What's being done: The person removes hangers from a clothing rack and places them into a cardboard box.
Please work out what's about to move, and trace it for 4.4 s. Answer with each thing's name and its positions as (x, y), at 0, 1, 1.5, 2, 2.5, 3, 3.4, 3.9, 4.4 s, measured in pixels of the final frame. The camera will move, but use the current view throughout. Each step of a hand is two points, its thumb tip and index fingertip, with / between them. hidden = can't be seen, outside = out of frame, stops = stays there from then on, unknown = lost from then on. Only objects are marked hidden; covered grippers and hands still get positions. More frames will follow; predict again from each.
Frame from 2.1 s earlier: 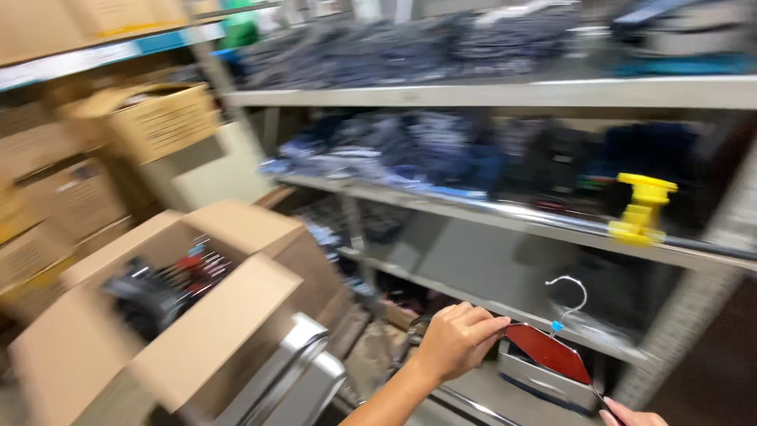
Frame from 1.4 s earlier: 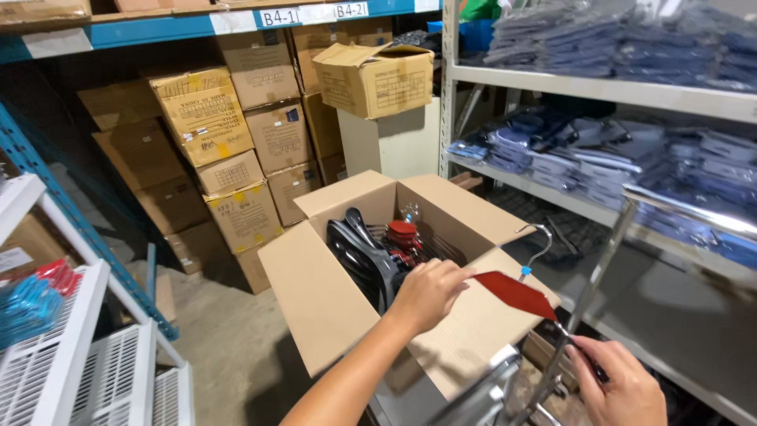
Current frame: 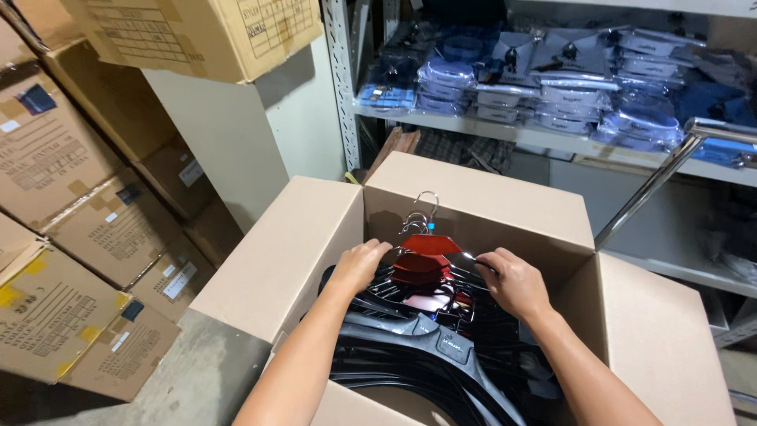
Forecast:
red hanger with blue tag: (431, 245) (421, 259) (423, 266) (430, 265) stops
left hand: (370, 261)/(388, 252) (375, 284)/(376, 275) (375, 281)/(378, 280) (419, 273)/(413, 247) outside outside outside outside outside
right hand: (479, 268)/(480, 262) (466, 278)/(470, 276) (468, 290)/(467, 271) (602, 361)/(619, 323) outside unknown

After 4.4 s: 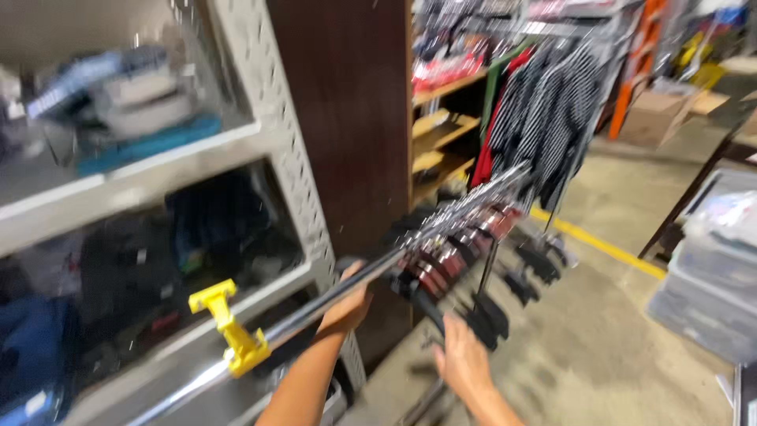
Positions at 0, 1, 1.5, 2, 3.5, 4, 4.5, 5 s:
wide black plastic hanger: (405, 285) (391, 326) outside hidden hidden hidden hidden hidden
left hand: (371, 278)/(374, 272) (349, 332)/(358, 315) outside unknown
right hand: (434, 345)/(447, 312) (437, 379)/(440, 345) unknown

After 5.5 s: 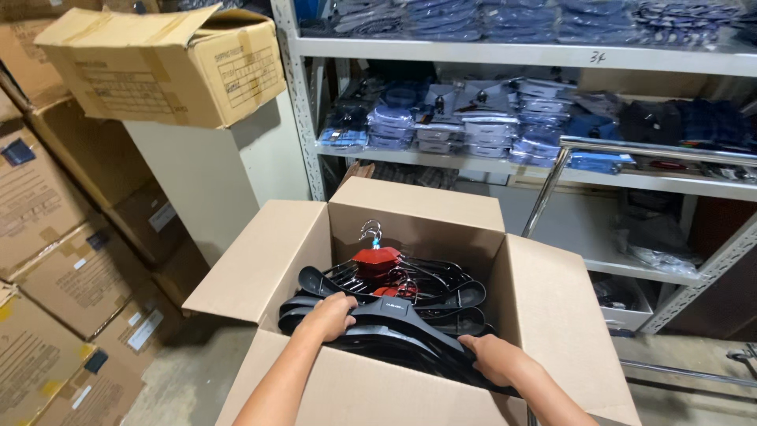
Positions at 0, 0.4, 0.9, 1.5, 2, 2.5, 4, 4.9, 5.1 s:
left hand: (354, 319)/(356, 308) (352, 327)/(353, 312) (455, 329)/(460, 295) outside outside outside outside outside outside
right hand: (477, 363)/(460, 338) (460, 382)/(459, 358) (533, 400)/(548, 361) outside outside outside outside outside outside

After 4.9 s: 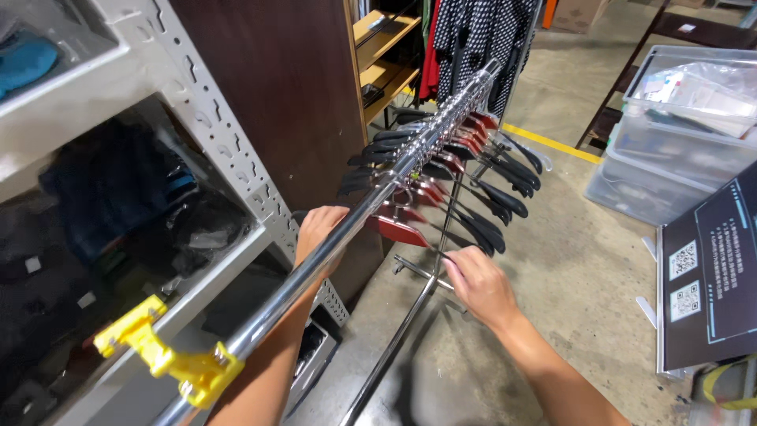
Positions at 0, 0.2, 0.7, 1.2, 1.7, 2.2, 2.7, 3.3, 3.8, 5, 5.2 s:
red hanger with metal hook: (400, 231) (424, 258) (444, 354) outside hidden hidden hidden hidden hidden hidden hidden
left hand: (353, 223)/(352, 218) (383, 255)/(392, 247) (376, 389)/(390, 375) outside unknown
right hand: (446, 262)/(443, 255) (485, 290)/(478, 281) (493, 322)/(486, 317) (345, 383)/(332, 379) outside unknown

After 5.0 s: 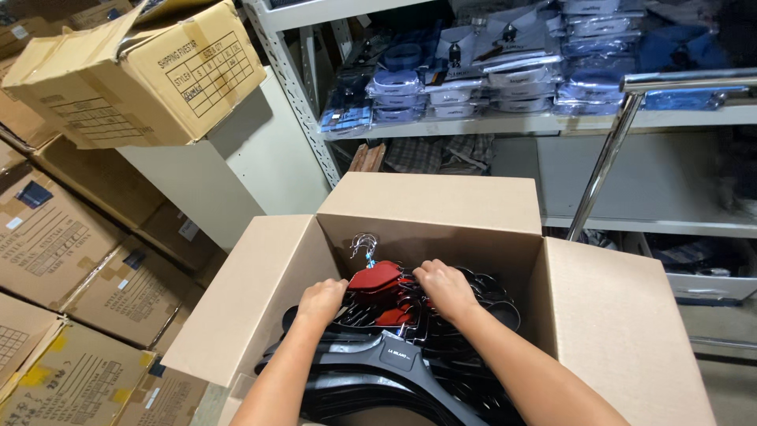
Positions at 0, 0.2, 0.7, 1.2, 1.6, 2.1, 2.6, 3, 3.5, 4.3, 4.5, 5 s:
left hand: (332, 298)/(342, 291) (336, 295)/(345, 288) (466, 282)/(469, 247) outside outside outside outside outside outside outside outside outside
right hand: (422, 282)/(424, 283) (425, 279)/(422, 275) (591, 315)/(590, 276) outside unknown

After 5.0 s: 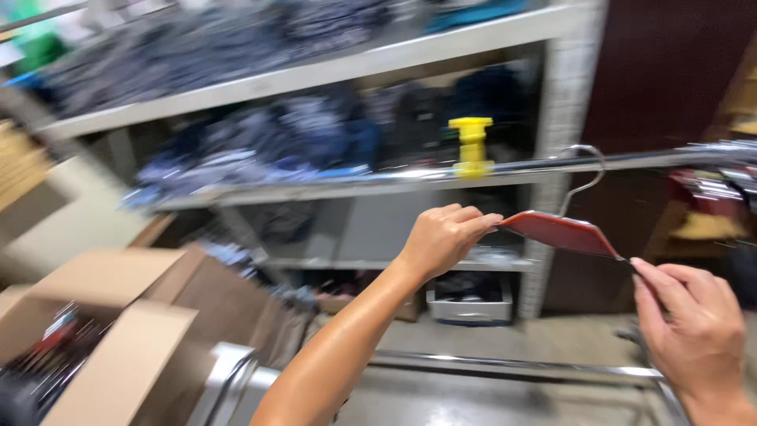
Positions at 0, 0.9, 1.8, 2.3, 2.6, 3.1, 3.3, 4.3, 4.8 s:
red hanger with metal hook: (561, 233) (47, 368) outside outside (22, 331) (42, 341) (56, 342) outside outside
left hand: (488, 228)/(498, 221) (50, 374)/(59, 362) outside (24, 337)/(35, 332) (41, 339)/(56, 334) (63, 353)/(74, 344) (86, 359)/(92, 346) (41, 351)/(52, 330) (29, 381)/(44, 347)
right hand: (641, 276)/(637, 262) (163, 357)/(153, 347) (3, 380)/(6, 374) (65, 341)/(67, 337) (93, 337)/(94, 330) (110, 341)/(111, 337) (115, 346)/(119, 344) (56, 380)/(62, 353) outside

